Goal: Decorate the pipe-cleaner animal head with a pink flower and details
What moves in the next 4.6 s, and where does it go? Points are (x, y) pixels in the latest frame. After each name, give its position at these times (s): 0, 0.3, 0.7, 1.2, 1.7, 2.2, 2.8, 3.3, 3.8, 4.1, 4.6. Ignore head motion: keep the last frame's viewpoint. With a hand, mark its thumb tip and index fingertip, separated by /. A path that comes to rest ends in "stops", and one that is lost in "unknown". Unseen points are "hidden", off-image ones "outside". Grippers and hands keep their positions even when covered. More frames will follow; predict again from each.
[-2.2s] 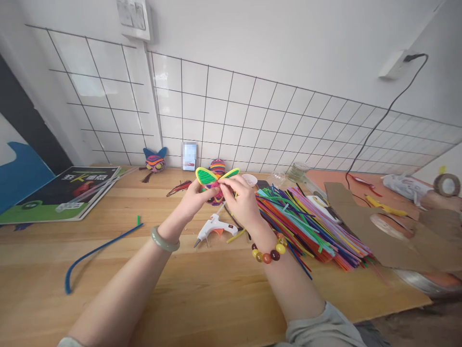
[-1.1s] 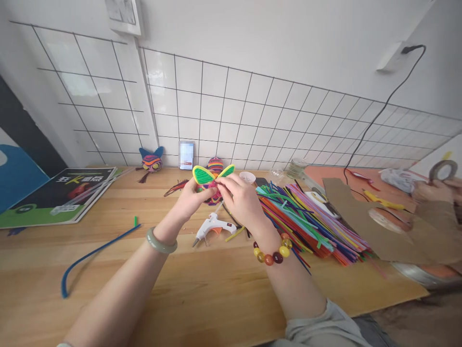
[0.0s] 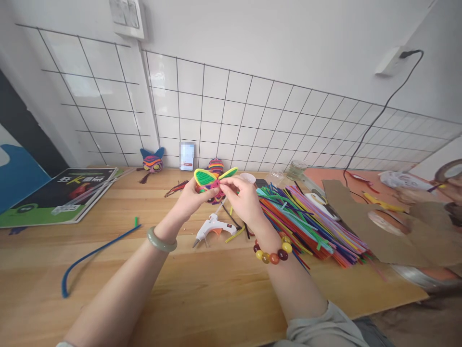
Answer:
multicolored pipe-cleaner animal head with green ears and pink flower: (214, 185) (212, 182) (209, 181) (210, 192) (208, 197) (206, 198) (207, 197) (207, 200) (207, 199) (208, 198) (208, 193)
left hand: (220, 189)/(215, 178) (221, 191)/(211, 170) (219, 191)/(209, 167) (218, 201)/(216, 179) (212, 204)/(213, 193) (210, 205)/(210, 197) (212, 202)/(212, 194) (212, 206)/(212, 198) (213, 202)/(213, 194) (215, 203)/(213, 195) (215, 199)/(211, 191)
right hand: (223, 185)/(219, 185) (221, 188)/(220, 188) (223, 185)/(219, 185) (231, 183)/(222, 181) (223, 194)/(223, 200) (222, 206)/(214, 200) (223, 196)/(216, 194) (223, 200)/(215, 203) (222, 198)/(211, 198) (218, 200)/(215, 203) (220, 195)/(217, 200)

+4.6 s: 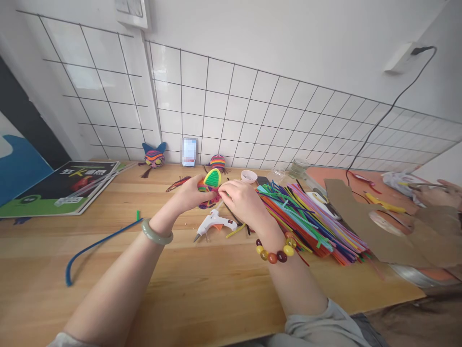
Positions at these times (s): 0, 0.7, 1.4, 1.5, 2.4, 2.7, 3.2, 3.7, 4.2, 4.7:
multicolored pipe-cleaner animal head with green ears and pink flower: (210, 189) (211, 185) (210, 188) (211, 189) (209, 189) (216, 199) (217, 192) (215, 186) stops
left hand: (218, 195)/(213, 186) (218, 192)/(214, 182) (215, 195)/(214, 182) (215, 195)/(215, 183) (215, 193)/(213, 183) (220, 201)/(223, 197) (218, 187)/(220, 181) (220, 183)/(219, 181) stops
right hand: (222, 191)/(219, 195) (223, 189)/(221, 192) (228, 178)/(228, 187) (228, 177)/(227, 186) (232, 183)/(226, 181) (235, 180)/(230, 177) (226, 185)/(225, 176) (233, 184)/(216, 178) (231, 183)/(217, 178) (221, 182)/(228, 166)

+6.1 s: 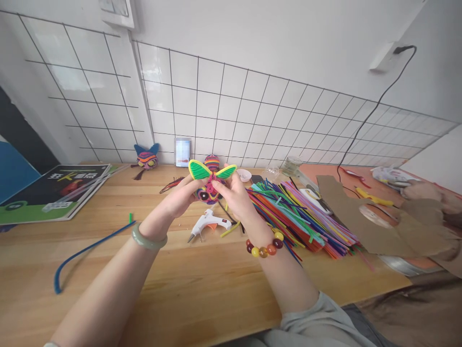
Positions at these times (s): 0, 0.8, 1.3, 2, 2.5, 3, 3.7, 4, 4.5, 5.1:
multicolored pipe-cleaner animal head with green ears and pink flower: (209, 185) (210, 185) (210, 187) (206, 188) (207, 188) (195, 181) (199, 187) (203, 190) (207, 195) (207, 201)
left hand: (211, 181)/(216, 177) (213, 189)/(214, 182) (213, 183)/(215, 183) (210, 182)/(210, 182) (210, 183)/(211, 184) (194, 174)/(198, 173) (205, 182)/(207, 182) (207, 184)/(208, 186) (209, 179)/(211, 189) (212, 187)/(213, 193)
right hand: (212, 181)/(218, 170) (211, 183)/(215, 172) (210, 185)/(214, 173) (215, 175)/(212, 178) (217, 175)/(212, 180) (220, 196)/(221, 192) (211, 188)/(205, 183) (210, 192)/(203, 187) (214, 186)/(209, 190) (213, 187)/(210, 193)

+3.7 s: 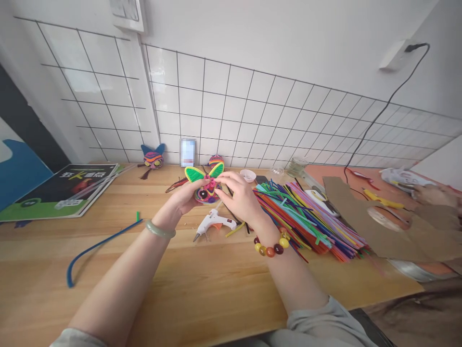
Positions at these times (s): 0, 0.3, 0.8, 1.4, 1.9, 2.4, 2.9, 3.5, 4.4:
multicolored pipe-cleaner animal head with green ears and pink flower: (206, 187) (209, 190) (213, 195) (213, 201) (214, 200) (215, 197) (215, 191) (215, 189) (216, 184)
left hand: (212, 181)/(213, 182) (213, 184)/(214, 186) (215, 179)/(217, 189) (217, 187)/(218, 193) (217, 188)/(218, 195) (215, 182)/(221, 190) (217, 191)/(221, 188) (223, 187)/(215, 176) (225, 195)/(223, 175)
right hand: (218, 188)/(212, 183) (216, 192)/(209, 187) (220, 185)/(215, 190) (219, 187)/(216, 192) (218, 188)/(218, 191) (220, 188)/(217, 189) (223, 188)/(217, 185) (226, 187)/(217, 180) (228, 183)/(222, 175)

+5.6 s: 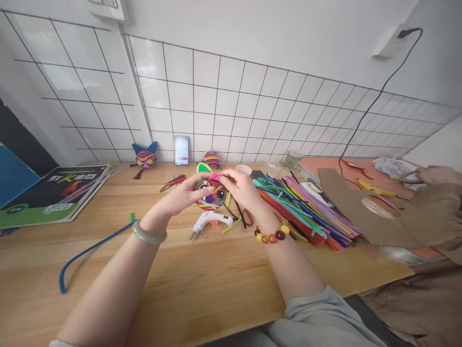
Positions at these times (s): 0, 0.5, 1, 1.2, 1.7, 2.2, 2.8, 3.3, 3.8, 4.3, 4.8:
multicolored pipe-cleaner animal head with green ears and pink flower: (212, 190) (211, 190) (206, 187) (195, 181) (187, 178) (179, 175) (182, 176) (185, 179) stops
white hot glue gun: (209, 218) (209, 218) (209, 218) (209, 218) (206, 221) (224, 176) (214, 171) stops
left hand: (216, 189)/(218, 179) (216, 183)/(215, 181) (207, 177)/(207, 176) (196, 171)/(199, 169) (182, 166)/(190, 166) (176, 164)/(178, 162) (181, 167)/(180, 167) (185, 169)/(186, 168) (188, 169)/(188, 170) stops
right hand: (220, 177)/(216, 180) (217, 179)/(215, 182) (217, 175)/(216, 172) (219, 187)/(221, 194) (208, 217)/(218, 221) (228, 174)/(224, 186) (221, 174)/(220, 176) (217, 177)/(220, 185) stops

